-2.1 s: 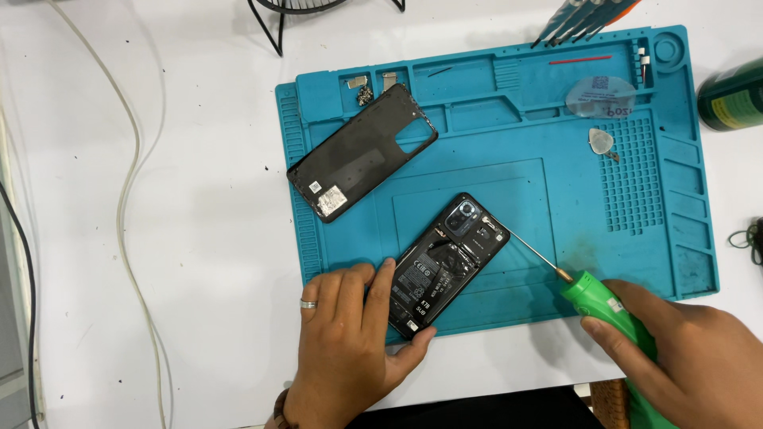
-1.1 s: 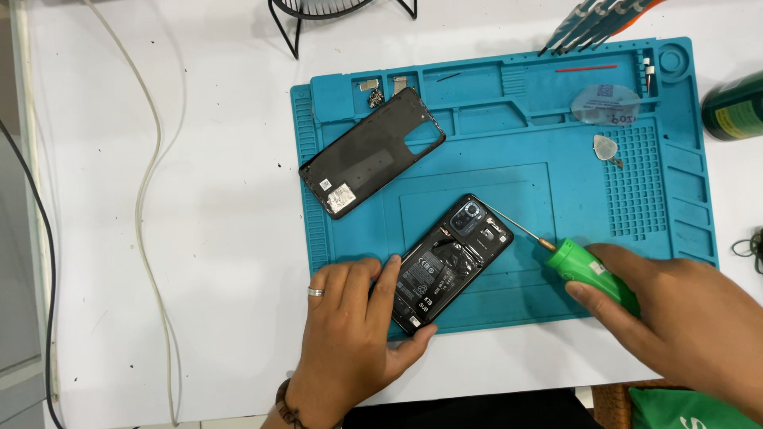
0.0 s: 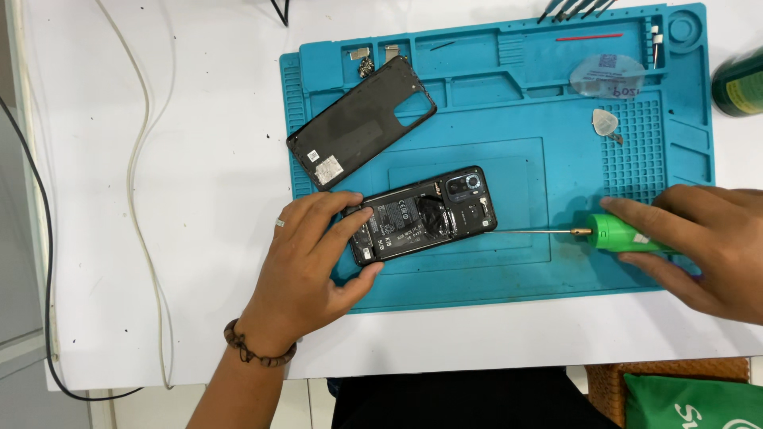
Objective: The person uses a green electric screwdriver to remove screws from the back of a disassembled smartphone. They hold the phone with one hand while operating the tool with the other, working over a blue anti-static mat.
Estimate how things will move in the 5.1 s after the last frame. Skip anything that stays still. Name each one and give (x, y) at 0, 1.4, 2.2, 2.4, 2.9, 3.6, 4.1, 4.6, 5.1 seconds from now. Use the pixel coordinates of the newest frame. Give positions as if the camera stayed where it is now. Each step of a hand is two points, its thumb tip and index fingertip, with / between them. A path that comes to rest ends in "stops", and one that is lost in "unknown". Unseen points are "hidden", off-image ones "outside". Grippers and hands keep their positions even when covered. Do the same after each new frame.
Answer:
black smartphone with exposed battery: (421, 217) (415, 217) (414, 217) (412, 217) (409, 219) (403, 221) stops
green electric screwdriver: (628, 235) (600, 227) (578, 231) (570, 231) (557, 235) (531, 242) (518, 245) (497, 249) (491, 263)
left hand: (381, 261)/(369, 215) (375, 264)/(364, 216) (372, 266)/(363, 218) (368, 268)/(362, 217) (354, 268)/(358, 217) (327, 264)/(351, 219) stops
right hand: (630, 263)/(607, 200) (608, 257)/(579, 198) (584, 261)/(558, 202) (576, 262)/(552, 205) (564, 267)/(539, 209) (537, 274)/(516, 218) (523, 276)/(504, 219) (504, 278)/(483, 223) (495, 295)/(473, 234)

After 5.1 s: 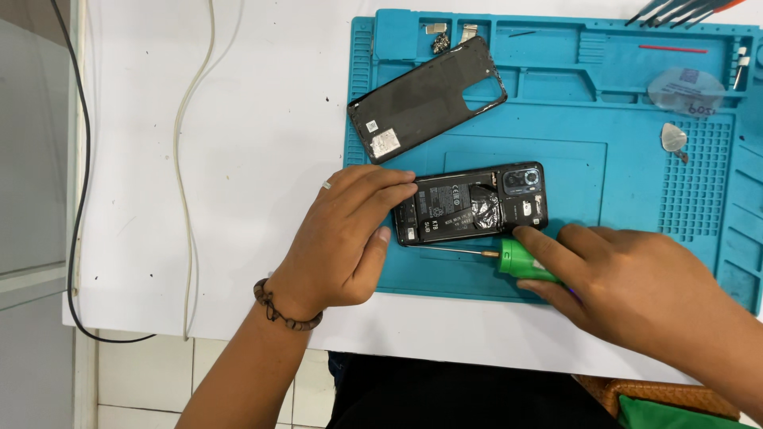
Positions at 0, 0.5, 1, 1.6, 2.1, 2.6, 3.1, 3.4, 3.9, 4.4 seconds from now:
black smartphone with exposed battery: (469, 205) (480, 205) (485, 223) (485, 225) (486, 228) (480, 230) (472, 243) (479, 239) (483, 227) (480, 226)
green electric screwdriver: (536, 262) (657, 281) (632, 320) (625, 304) (615, 294) (617, 279) (654, 275) (691, 280) (690, 263) (678, 260)
left hand: (381, 231)/(413, 192) (445, 252)/(436, 190) (462, 273)/(444, 207) (462, 275)/(443, 210) (465, 281)/(443, 215) (455, 279)/(437, 215) (431, 279)/(442, 222) (433, 268)/(450, 215) (435, 251)/(439, 202) (433, 249)/(426, 191)
right hand: (535, 296)/(522, 231) (650, 308)/(652, 256) (621, 341)/(633, 293) (614, 324)/(636, 279) (601, 314)/(634, 273) (605, 301)/(634, 258) (646, 297)/(657, 240) (678, 304)/(676, 240) (683, 286)/(673, 230) (672, 283)/(662, 230)

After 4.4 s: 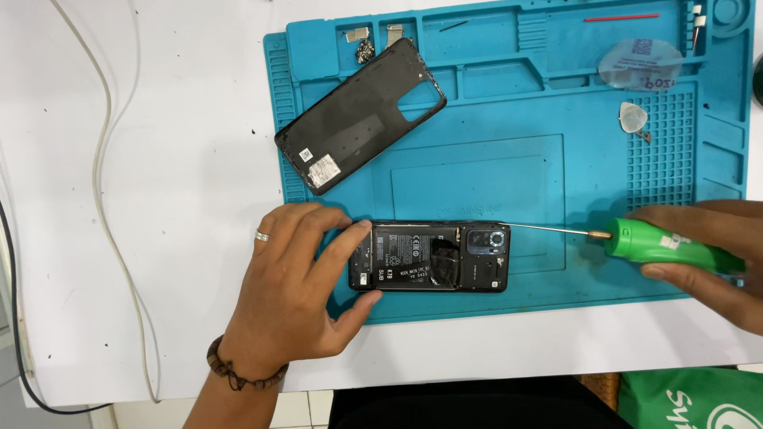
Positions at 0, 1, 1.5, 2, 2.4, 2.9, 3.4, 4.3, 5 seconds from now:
black smartphone with exposed battery: (429, 256) (423, 260) (423, 260) (421, 260) (415, 265) (412, 266) (410, 267) stops
green electric screwdriver: (653, 243) (613, 238) (601, 237) (586, 236) (569, 236) (550, 241) (538, 238) (504, 226) (496, 227)
left hand: (383, 289)/(366, 227) (379, 291)/(360, 229) (379, 291)/(359, 229) (373, 295)/(358, 231) (360, 295)/(350, 235) (352, 290)/(347, 236) (350, 290)/(346, 238) (340, 277)/(337, 233) (337, 274)/(331, 239)
right hand: (649, 270)/(634, 212) (607, 265)/(591, 204) (597, 265)/(581, 206) (582, 266)/(571, 199) (565, 264)/(553, 205) (546, 272)/(545, 211) (534, 269)/(534, 214) (507, 257)/(500, 197) (498, 257)/(484, 196)

